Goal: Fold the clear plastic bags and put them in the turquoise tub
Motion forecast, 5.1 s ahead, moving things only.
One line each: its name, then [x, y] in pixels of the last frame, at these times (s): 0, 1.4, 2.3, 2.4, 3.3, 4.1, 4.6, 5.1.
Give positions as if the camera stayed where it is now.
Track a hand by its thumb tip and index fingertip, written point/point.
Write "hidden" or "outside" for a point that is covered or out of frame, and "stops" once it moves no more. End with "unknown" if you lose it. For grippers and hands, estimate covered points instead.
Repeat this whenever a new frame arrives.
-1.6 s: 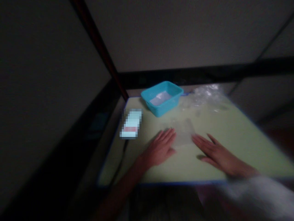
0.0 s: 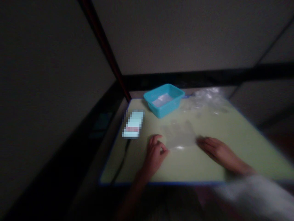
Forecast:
clear plastic bag: [180, 136] [180, 136] [188, 152] [187, 154] [179, 146] [176, 145] stops
left hand: [166, 151]/[165, 153] [173, 157]/[176, 148] [166, 145]/[166, 150] [165, 138]/[164, 145] [176, 139]/[174, 128] [165, 151]/[170, 146] [163, 149]/[167, 143] [163, 149]/[167, 144]
right hand: [204, 149]/[196, 145] [203, 147]/[198, 147] [213, 149]/[211, 151] [209, 142]/[208, 146] [196, 141]/[189, 131] [203, 154]/[197, 152] [202, 152]/[192, 150] [203, 151]/[193, 149]

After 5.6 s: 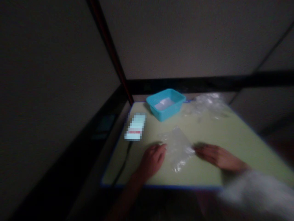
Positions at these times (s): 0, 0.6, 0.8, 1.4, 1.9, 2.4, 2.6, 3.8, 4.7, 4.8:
clear plastic bag: [178, 149] [178, 151] [178, 151] [176, 141] [173, 140] [173, 139] [176, 139] [174, 140] [177, 147] [177, 147]
left hand: [164, 152]/[168, 148] [164, 152]/[168, 148] [164, 153]/[168, 148] [159, 147]/[160, 140] [157, 146]/[157, 137] [158, 143]/[159, 136] [173, 144]/[176, 136] [167, 152]/[163, 133] [181, 173]/[184, 156] [181, 173]/[184, 155]
right hand: [205, 158]/[195, 155] [202, 157]/[195, 157] [198, 152]/[192, 152] [190, 140]/[193, 142] [186, 135]/[187, 130] [188, 134]/[184, 133] [184, 140]/[176, 132] [185, 138]/[179, 130] [196, 160]/[191, 160] [194, 159]/[190, 159]

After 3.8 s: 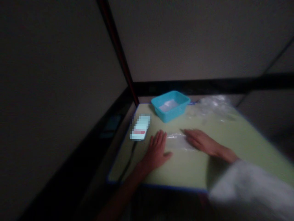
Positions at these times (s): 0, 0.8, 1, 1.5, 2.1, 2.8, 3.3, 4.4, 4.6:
clear plastic bag: [178, 142] [181, 149] [181, 149] [181, 149] [183, 148] [182, 147] [181, 147] [181, 150] [181, 151]
left hand: [171, 153]/[167, 134] [185, 175]/[187, 157] [185, 175]/[187, 157] [180, 178]/[186, 157] [178, 164]/[182, 160] [172, 150]/[175, 151] [172, 150]/[171, 137] [185, 164]/[181, 145] [186, 165]/[180, 146]
right hand: [189, 140]/[183, 131] [200, 162]/[194, 162] [198, 161]/[194, 162] [198, 162]/[191, 160] [196, 154]/[194, 157] [187, 145]/[188, 140] [189, 145]/[185, 139] [182, 168]/[177, 143] [182, 169]/[177, 143]

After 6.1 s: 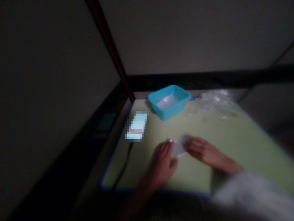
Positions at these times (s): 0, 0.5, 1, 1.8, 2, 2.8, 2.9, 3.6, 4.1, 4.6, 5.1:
clear plastic bag: [178, 148] [184, 145] [183, 132] [194, 98] [203, 94] [191, 113] [190, 113] [190, 118] [183, 113] [178, 120] [178, 124]
turquoise plastic tub: [169, 102] [169, 102] [169, 102] [172, 103] [172, 104] [194, 123] [194, 123] [192, 122] [192, 121] stops
left hand: [175, 159]/[176, 142] [176, 149]/[178, 154] [179, 137]/[180, 138] unknown
right hand: [188, 153]/[185, 152] [191, 139]/[189, 135] [185, 132]/[190, 124] [196, 97]/[199, 96] [203, 93]/[206, 92] [191, 111]/[192, 110] [192, 109]/[194, 109] [191, 112]/[193, 113] [192, 110]/[187, 108] [185, 122]/[177, 116] [187, 124]/[181, 120]

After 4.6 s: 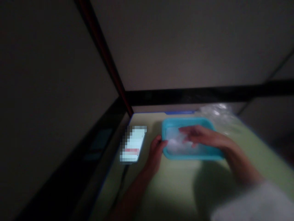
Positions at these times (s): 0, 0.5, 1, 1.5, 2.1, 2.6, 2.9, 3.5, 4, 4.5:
right hand: [186, 141]/[178, 133] [188, 141]/[182, 136] [184, 136]/[179, 137] [184, 142]/[172, 140] [182, 145]/[170, 141] [180, 143]/[171, 139] [183, 143]/[174, 142] [185, 148]/[173, 144] [187, 150]/[177, 146] [185, 152]/[176, 154]

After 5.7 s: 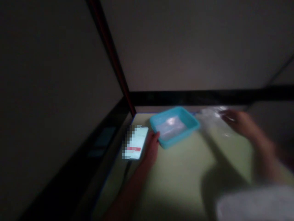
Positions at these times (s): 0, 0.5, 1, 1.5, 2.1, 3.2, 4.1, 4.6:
turquoise plastic tub: [174, 126] [168, 124] stops
crumpled clear plastic bag: [220, 120] [220, 118] [221, 127] [225, 170] [192, 175] [191, 180] [196, 180] [196, 180]
left hand: [160, 132]/[158, 134] [156, 129]/[155, 133] [148, 131]/[145, 130] [177, 152]/[176, 141] [176, 152]/[172, 156] [198, 203]/[205, 181] [185, 190]/[177, 161] [185, 193]/[176, 161]
right hand: [222, 117]/[218, 116] [212, 126]/[214, 122] unknown

